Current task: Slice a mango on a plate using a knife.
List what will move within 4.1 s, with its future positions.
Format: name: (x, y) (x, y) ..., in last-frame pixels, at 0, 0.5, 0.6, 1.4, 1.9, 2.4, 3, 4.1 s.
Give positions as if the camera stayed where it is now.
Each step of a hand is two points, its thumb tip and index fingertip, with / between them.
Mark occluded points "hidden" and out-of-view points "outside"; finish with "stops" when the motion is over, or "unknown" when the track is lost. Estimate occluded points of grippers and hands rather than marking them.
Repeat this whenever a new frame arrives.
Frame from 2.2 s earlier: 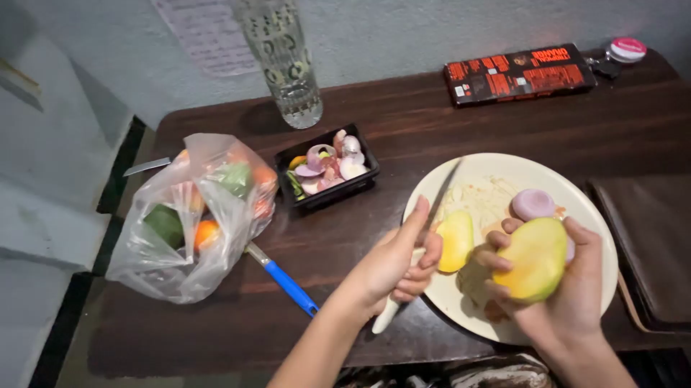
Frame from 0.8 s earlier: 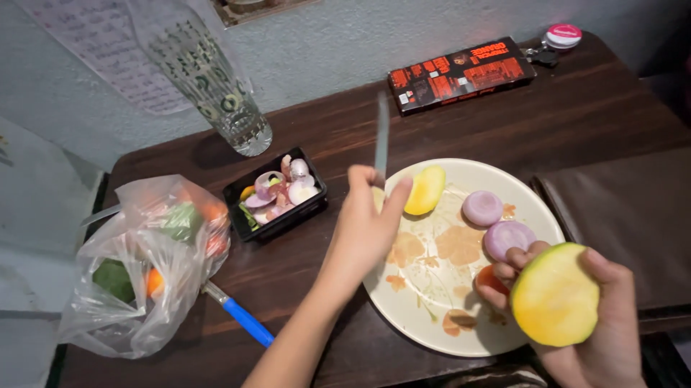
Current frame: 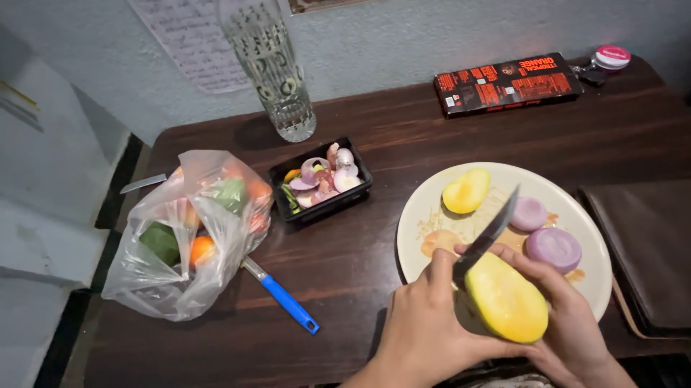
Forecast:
white-handled knife: (464, 264) (467, 256) (476, 259) (512, 278) (475, 287) (494, 260) (511, 272) (504, 287)
peeled mango: (506, 299) (513, 292) (514, 293) (515, 277) (530, 278) (527, 284) (524, 278) (504, 284)
left hand: (531, 347)/(454, 250) (535, 348)/(453, 245) (543, 341)/(467, 267) (549, 322)/(479, 307) (464, 255)/(462, 322) (555, 329)/(476, 268) (538, 304)/(487, 259) (535, 326)/(482, 322)
right hand: (525, 249)/(475, 245) (533, 242)/(486, 232) (531, 234)/(470, 245) (565, 243)/(497, 238) (572, 247)/(512, 234) (566, 235)/(509, 228) (547, 245)/(517, 234) (512, 244)/(488, 243)

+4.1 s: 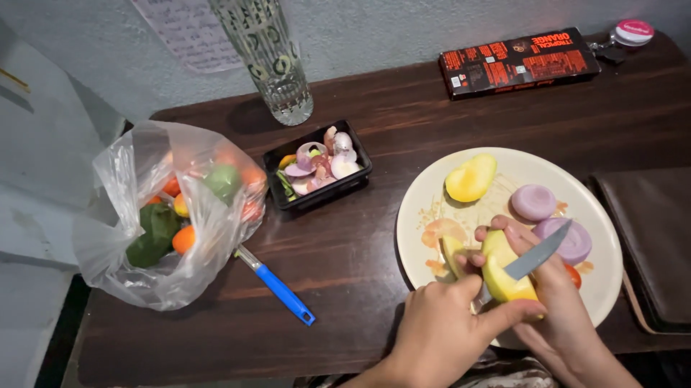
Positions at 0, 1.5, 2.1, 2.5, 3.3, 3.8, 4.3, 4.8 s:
white-handled knife: (507, 272) (508, 265) (520, 282) (469, 230) (458, 233) (470, 236) (487, 261) (495, 287)
peeled mango: (507, 268) (519, 266) (517, 258) (534, 256) (505, 256) (505, 262) (504, 263) (512, 248)
left hand: (540, 313)/(483, 307) (547, 312)/(471, 292) (526, 286)/(511, 330) (468, 221)/(483, 282) (545, 299)/(464, 224) (537, 313)/(444, 218) (538, 302)/(472, 273) (514, 293)/(479, 309)
right hand: (517, 227)/(492, 226) (640, 235)/(519, 256) (645, 238)/(510, 225) (601, 224)/(528, 199) (527, 228)/(479, 204) (563, 213)/(486, 206) (561, 205)/(504, 214) (568, 211)/(521, 236)

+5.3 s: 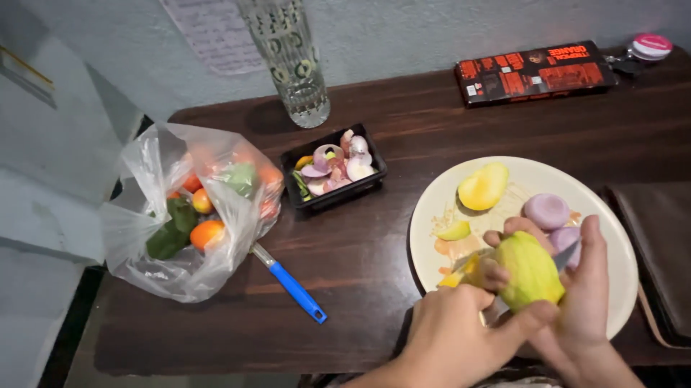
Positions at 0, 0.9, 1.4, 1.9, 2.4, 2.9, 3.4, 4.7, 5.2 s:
white-handled knife: (499, 306) (490, 318) (520, 286) (550, 254) (553, 267) (439, 232) (497, 275) (521, 277) (522, 273)
peeled mango: (529, 272) (517, 271) (524, 271) (522, 269) (512, 275) (540, 288) (561, 302) (531, 284) (529, 284)
greenish mango cheek slice: hidden hidden hidden hidden hidden (469, 228) (505, 232) stops
left hand: (544, 312)/(480, 340) (518, 272)/(477, 327) (515, 281)/(489, 336) (516, 276)/(495, 320) (523, 296)/(464, 300) (463, 241)/(423, 246) (553, 353)/(481, 265) (560, 338)/(507, 295) (559, 331)/(526, 307)
right hand: (594, 219)/(512, 232) (557, 226)/(524, 240) (603, 225)/(527, 247) (571, 220)/(521, 236) (513, 225)/(499, 225) (573, 233)/(506, 238) (563, 253)/(503, 225) (527, 238)/(504, 242) (525, 237)/(499, 234)

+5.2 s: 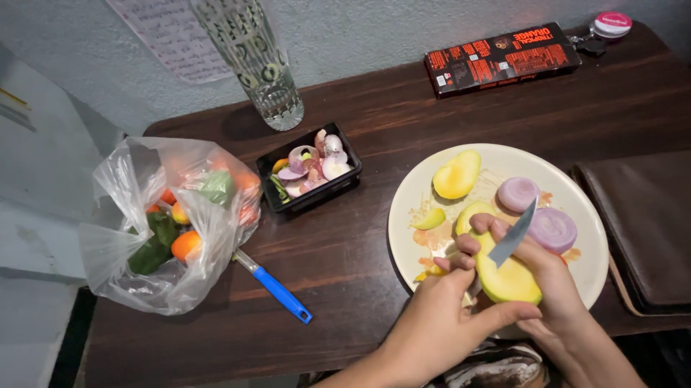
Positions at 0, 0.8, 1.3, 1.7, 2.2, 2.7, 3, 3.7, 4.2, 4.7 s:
white-handled knife: (494, 259) (488, 267) (476, 242) (488, 264) (490, 261) (505, 269) (507, 261) (450, 254) (493, 282) (492, 275)
peeled mango: (505, 269) (523, 250) (518, 257) (516, 259) (516, 259) (505, 252) (514, 246) (521, 253) (513, 271) (506, 275)
left hand: (530, 313)/(502, 292) (482, 250)/(473, 309) (473, 242)/(465, 303) (541, 309)/(469, 255) (530, 298)/(476, 279) (512, 297)/(497, 295) (515, 291)/(464, 282) (464, 255)/(469, 265) (541, 334)/(474, 259) (545, 333)/(464, 255)
right hand: (498, 223)/(473, 223) (559, 208)/(528, 208) (538, 213)/(518, 213) (558, 205)/(517, 219) (550, 197)/(516, 219) (544, 199)/(510, 204) (563, 203)/(529, 207) (546, 198)/(523, 202) (503, 221)/(487, 226) (489, 221)/(484, 225)

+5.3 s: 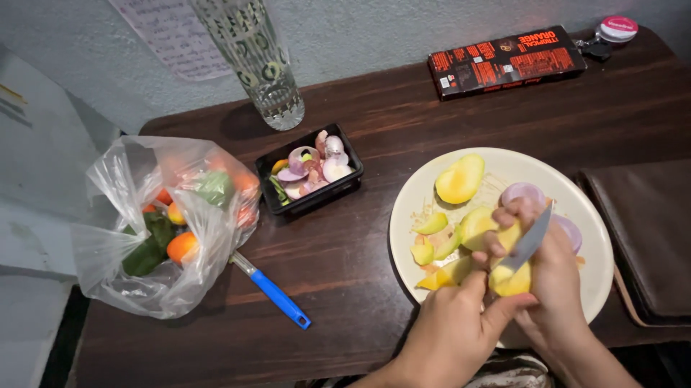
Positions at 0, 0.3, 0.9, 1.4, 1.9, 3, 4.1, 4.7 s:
white-handled knife: (505, 267) (482, 296) (492, 263) (494, 273) (498, 269) (504, 283) (429, 233) (495, 267)
peeled mango: (511, 259) (519, 246) (505, 258) (511, 268) (517, 264) (534, 247) (549, 256) (506, 255)
left hand: (533, 303)/(496, 282) (491, 266)/(477, 317) (533, 307)/(476, 240) (546, 319)/(469, 269) (538, 301)/(475, 286) (528, 296)/(477, 317) (455, 245)/(421, 241) (524, 294)/(499, 264)
right hand: (528, 208)/(507, 212) (553, 202)/(535, 206) (538, 205)/(490, 203) (578, 197)/(513, 234) (615, 207)/(532, 230) (572, 197)/(521, 235) (607, 198)/(552, 233) (522, 217)/(503, 213)

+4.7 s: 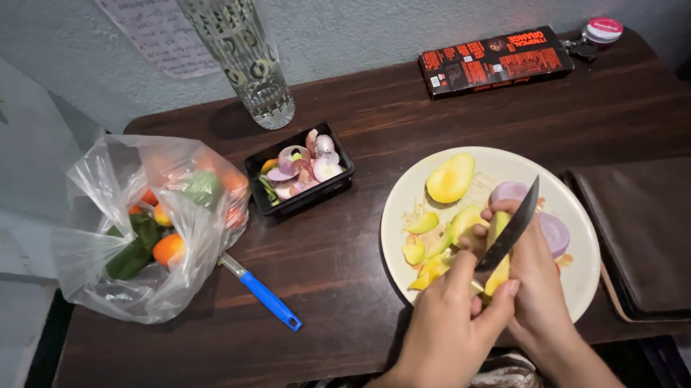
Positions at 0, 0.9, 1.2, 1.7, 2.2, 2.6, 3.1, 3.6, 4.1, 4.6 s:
white-handled knife: (487, 265) (436, 231) (455, 237) (467, 244) (494, 265) (482, 245) (491, 254) (513, 266) (469, 253) (481, 256)
peeled mango: (498, 252) (486, 253) (493, 255) (499, 255) (491, 239) (486, 246) (490, 243) (487, 240) (498, 246) (492, 249)
left hand: (516, 292)/(491, 261) (504, 301)/(435, 228) (526, 304)/(431, 217) (512, 292)/(446, 244) (496, 285)/(464, 273) (536, 291)/(463, 236) (530, 278)/(472, 278) (503, 270)/(481, 324) (521, 273)/(479, 261) (528, 291)/(463, 273)
right hand: (512, 214)/(494, 211) (527, 219)/(462, 211) (555, 210)/(473, 200) (557, 207)/(475, 213) (599, 213)/(478, 205) (517, 203)/(490, 228) (557, 202)/(499, 231) (530, 193)/(494, 223) (505, 213)/(482, 202) (497, 215)/(474, 211)

